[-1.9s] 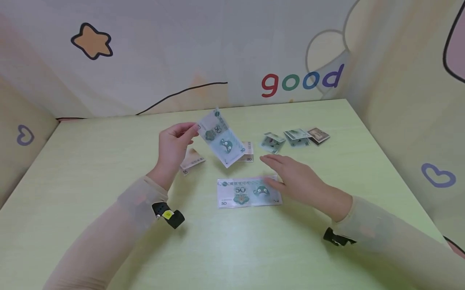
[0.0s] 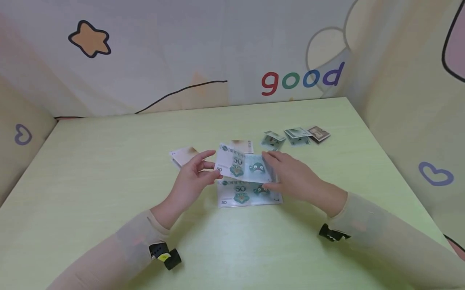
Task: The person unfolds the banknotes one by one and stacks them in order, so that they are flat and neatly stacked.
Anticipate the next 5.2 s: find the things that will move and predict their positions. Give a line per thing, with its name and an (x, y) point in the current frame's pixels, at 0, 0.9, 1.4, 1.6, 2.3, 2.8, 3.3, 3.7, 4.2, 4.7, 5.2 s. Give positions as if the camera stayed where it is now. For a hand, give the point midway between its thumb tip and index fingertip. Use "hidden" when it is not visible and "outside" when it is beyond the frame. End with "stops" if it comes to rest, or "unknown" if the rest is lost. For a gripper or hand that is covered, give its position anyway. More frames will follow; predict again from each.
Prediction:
green 50 banknote: (246, 164) (245, 174) (246, 175) (249, 178) (251, 186) (250, 190) stops
left hand: (221, 160) (227, 175) (232, 178) (234, 179) (235, 188) (235, 193) (237, 198) (243, 207) (244, 207) (245, 209) (246, 212)
right hand: (263, 169) (262, 171) (262, 174) (264, 176) (266, 185) (267, 190) (268, 192) (263, 195) (256, 199) stops

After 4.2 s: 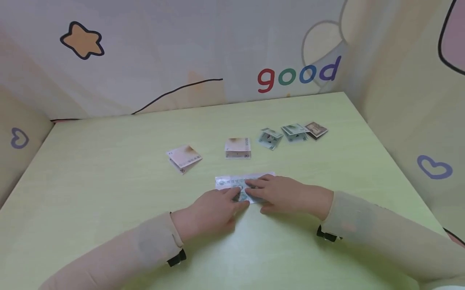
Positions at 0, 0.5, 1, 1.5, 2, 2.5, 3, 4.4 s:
pink 20 banknote: (184, 158) (184, 158) (184, 158) (184, 158) (184, 158) (184, 158) (186, 158) (192, 164)
left hand: (243, 206) (244, 208) (244, 210) (243, 208) (218, 185) (182, 161) (183, 159) (183, 146)
right hand: (255, 197) (254, 196) (254, 193) (271, 192) (270, 192) (269, 186) unknown

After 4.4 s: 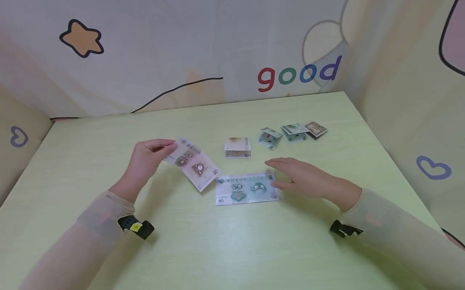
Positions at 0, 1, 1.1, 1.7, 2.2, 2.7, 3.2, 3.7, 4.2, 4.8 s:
pink 20 banknote: (192, 164) (219, 169) (222, 171) (235, 174) (240, 176) (243, 178) (244, 179) (246, 184) (247, 188) (246, 189)
left hand: (183, 145) (202, 155) (204, 156) (216, 162) (220, 164) (224, 165) (228, 182) (230, 186) (233, 194) (246, 205)
right hand: (269, 173) (266, 170) (266, 169) (257, 173) (258, 177) (261, 177) (262, 176) (263, 179) (263, 185) (263, 189)

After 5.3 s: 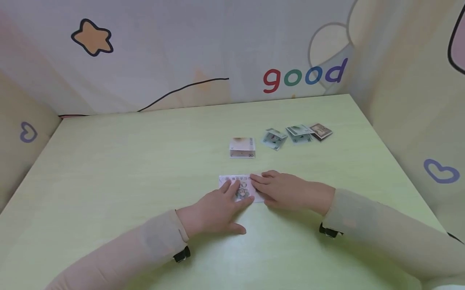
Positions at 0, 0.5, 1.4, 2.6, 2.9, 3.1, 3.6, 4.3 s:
left hand: (251, 209) (251, 209) (231, 208) (234, 150) (235, 148) (234, 143) (229, 137) (233, 146)
right hand: (259, 189) (257, 189) (271, 193) (270, 194) (271, 187) (269, 182) (270, 167) (264, 161)

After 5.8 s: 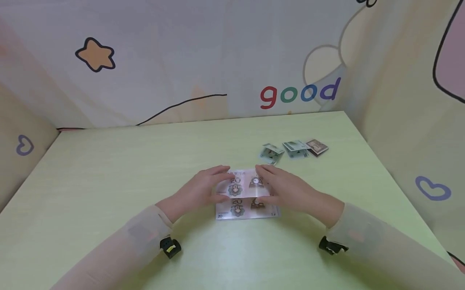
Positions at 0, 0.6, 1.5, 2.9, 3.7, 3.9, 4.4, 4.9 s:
pink 20 banknote: (245, 184) (247, 185) (250, 197) (247, 201) (240, 200) stops
left hand: (234, 185) (238, 187) (239, 197) (237, 206) (248, 225) (249, 226) (248, 224) (246, 221)
right hand: (257, 181) (258, 183) (259, 194) (257, 202) (253, 204) (252, 203) (251, 199) (262, 193)

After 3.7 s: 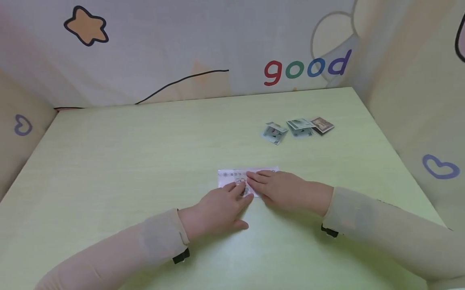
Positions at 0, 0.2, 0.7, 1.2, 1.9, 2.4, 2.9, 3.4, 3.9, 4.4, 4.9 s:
small green 2 banknote: (275, 133) (275, 133) (275, 133) (275, 133) (274, 133) (272, 135) (262, 139) (250, 165) (255, 177) (253, 160) (251, 160)
left hand: (251, 205) (251, 206) (250, 205) (249, 202) (241, 183) (234, 171) (232, 157) (243, 146) (246, 153) (238, 153) (234, 154)
right hand: (256, 186) (255, 184) (253, 181) (265, 175) (281, 134) (282, 128) (276, 123) (260, 144) (255, 152) (256, 166) (262, 163)

